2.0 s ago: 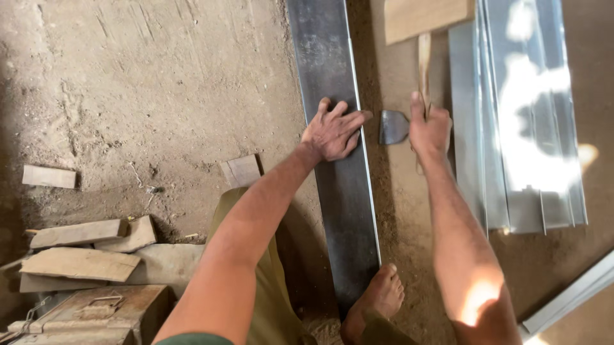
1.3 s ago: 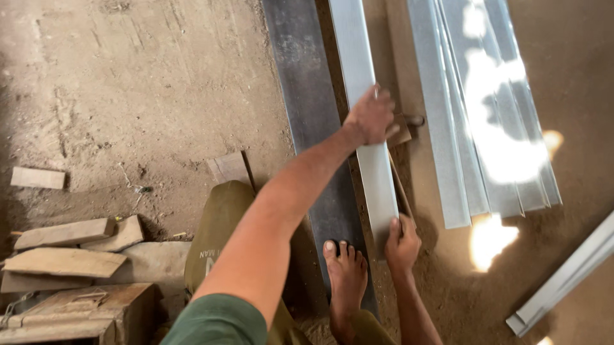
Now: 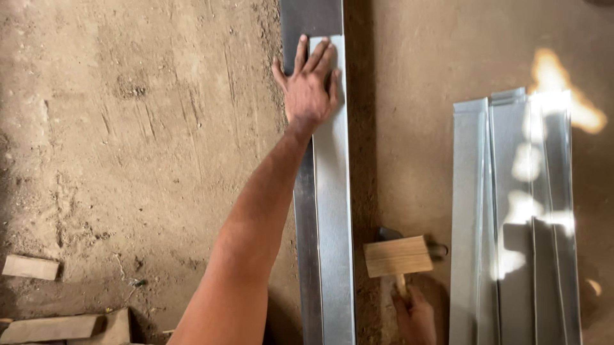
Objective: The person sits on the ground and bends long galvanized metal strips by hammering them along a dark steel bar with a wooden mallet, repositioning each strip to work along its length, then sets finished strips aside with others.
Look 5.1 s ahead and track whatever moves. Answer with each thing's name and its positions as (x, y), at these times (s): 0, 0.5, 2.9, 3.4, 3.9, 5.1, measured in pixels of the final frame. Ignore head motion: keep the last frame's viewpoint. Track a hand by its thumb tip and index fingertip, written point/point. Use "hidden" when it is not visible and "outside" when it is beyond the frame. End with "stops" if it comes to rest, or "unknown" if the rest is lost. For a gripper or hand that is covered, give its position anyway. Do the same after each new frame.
wooden mallet: (399, 268) (382, 60) (379, 266) (390, 309) outside (397, 344)
galvanized metal strip: (332, 196) (331, 180) (331, 213) (331, 225) (333, 251) (329, 206)
left hand: (334, 70)/(329, 47) (331, 74)/(331, 51) (351, 148)/(329, 150) (351, 193)/(332, 181) (352, 248)/(341, 218) outside
right hand: (395, 290)/(400, 290) (384, 112)/(373, 105) (385, 313)/(375, 297) outside/(375, 332) outside (346, 292)/(352, 283)

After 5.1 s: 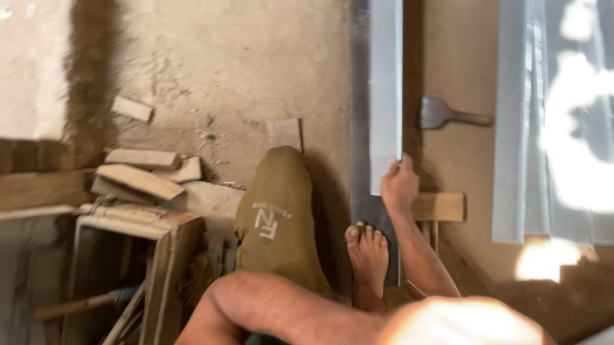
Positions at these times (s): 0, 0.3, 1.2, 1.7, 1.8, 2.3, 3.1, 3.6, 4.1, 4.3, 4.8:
galvanized metal strip: (386, 72) (372, 69) (373, 162) (359, 131) (361, 119) (393, 54) (406, 55) (422, 61) (416, 53) (402, 54) (403, 58)
left hand: (449, 325)/(479, 310) (400, 260)/(427, 248) (342, 47)/(330, 23) unknown
right hand: (396, 162)/(403, 157) (403, 155)/(405, 153) (366, 236)/(373, 239) (429, 229)/(455, 217) (413, 231)/(448, 210) (389, 184)/(395, 180) (408, 209)/(408, 204) (409, 207)/(409, 200) (405, 206)/(406, 198) (399, 202)/(400, 190) (395, 198)/(399, 198)

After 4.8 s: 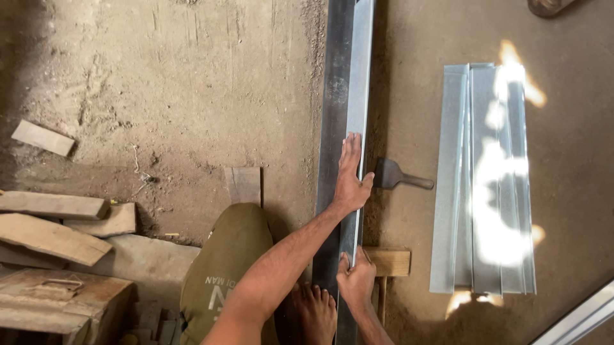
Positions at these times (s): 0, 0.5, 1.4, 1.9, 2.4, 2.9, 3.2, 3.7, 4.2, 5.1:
galvanized metal strip: (357, 125) (365, 83) (345, 219) outside outside (542, 336) stops
galvanized metal strip: (449, 177) (449, 177) (449, 177) (449, 177) (449, 177) (450, 179) (464, 178) (359, 120) (345, 132) (341, 135)
thin narrow metal rod: hidden hidden (402, 141) (387, 265) (405, 277) (459, 174) (420, 194) (367, 163) (359, 157) (363, 171)
left hand: (370, 174)/(356, 135) (346, 170)/(333, 147) (337, 204)/(336, 210) (339, 193)/(335, 200) (328, 103)/(327, 114) (378, 115)/(379, 129) (373, 176)/(373, 192) (346, 160)/(348, 169) (358, 143)/(351, 133) (361, 112)/(356, 97)
right hand: (344, 257)/(347, 257) (373, 216)/(384, 193) (419, 339)/(437, 336) outside outside (452, 247)/(461, 245) (478, 249)/(487, 248) (368, 219)/(380, 205) (313, 287)/(318, 275) (326, 281)/(330, 286)

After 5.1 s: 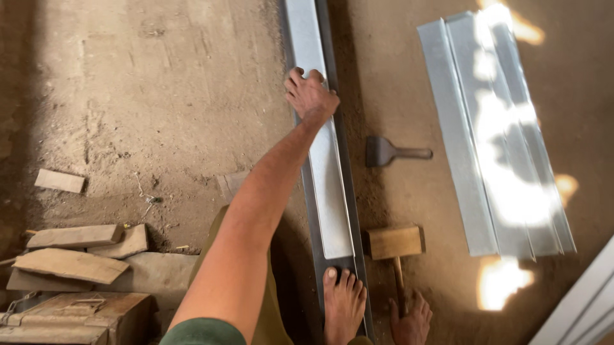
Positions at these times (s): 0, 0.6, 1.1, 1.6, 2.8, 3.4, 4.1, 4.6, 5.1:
wooden mallet: (395, 253) (377, 32) outside outside outside outside outside outside (378, 24)
left hand: (330, 96)/(322, 83) (336, 98)/(326, 75) (337, 99)/(328, 74) (337, 97)/(328, 74) (336, 100)/(329, 75) (336, 101)/(331, 76) (339, 100)/(331, 76) (339, 99)/(331, 75) (341, 125)/(334, 99)
right hand: (331, 274)/(338, 279) (378, 107)/(386, 87) (351, 35)/(359, 11) (354, 56)/(364, 30) (357, 57)/(366, 32) (353, 36)/(361, 12) (362, 63)/(369, 39) (360, 67)/(370, 42) (368, 102)/(378, 80)

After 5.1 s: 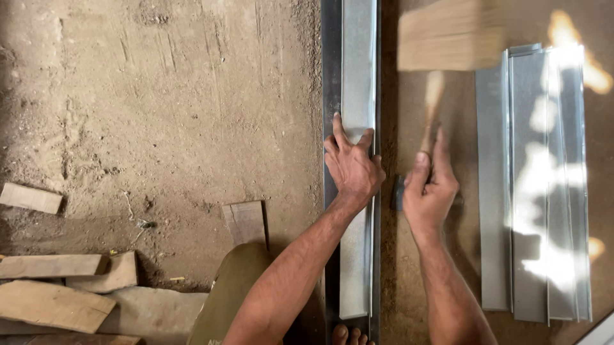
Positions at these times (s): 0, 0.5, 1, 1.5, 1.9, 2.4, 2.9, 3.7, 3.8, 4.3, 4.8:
wooden mallet: (441, 56) (439, 54) (439, 43) (417, 85) (449, 130) (441, 86) (443, 132) (450, 135) (400, 142) (413, 165) (441, 223)
left hand: (373, 165)/(369, 134) (373, 165)/(369, 134) (375, 173)/(371, 143) (374, 174)/(370, 144) (375, 190)/(372, 162) (370, 209)/(369, 180) (373, 208)/(371, 180) (372, 229)/(369, 202) (372, 229)/(369, 202) (371, 242)/(369, 215) (373, 266)/(371, 238)
right hand: (415, 154)/(431, 128) (418, 153)/(434, 129) (418, 144)/(433, 121) (409, 181)/(423, 158) (417, 204)/(435, 180) (412, 172)/(429, 150) (412, 206)/(428, 187) (414, 214)/(429, 191) (410, 228)/(423, 206) (412, 253)/(427, 229) (409, 282)/(421, 261)

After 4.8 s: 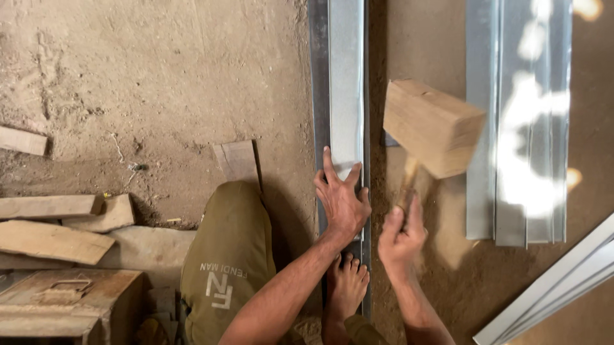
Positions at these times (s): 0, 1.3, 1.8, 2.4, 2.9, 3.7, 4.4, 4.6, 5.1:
wooden mallet: (427, 142) (439, 173) (443, 137) (398, 173) (419, 218) (413, 237) (419, 210) (389, 222) (385, 224)
galvanized metal strip: (346, 96) (346, 114) (346, 120) (346, 128) (346, 140) (345, 154) (344, 167) (343, 172) (343, 183)
left hand: (362, 196)/(360, 169) (363, 216)/(360, 187) (363, 220)/(359, 191) (361, 235)/(359, 206) (361, 238)/(359, 213) (348, 235)/(350, 223) (338, 235)/(343, 223) (336, 235)/(340, 220) (328, 234)/(332, 215)
right hand: (396, 201)/(407, 182) (399, 225)/(410, 205) (400, 201)/(411, 184) (392, 237)/(401, 222) (396, 264)/(401, 249) (394, 278)/(400, 262) (396, 277)/(401, 259) (388, 291)/(390, 278) (390, 289)/(394, 276)

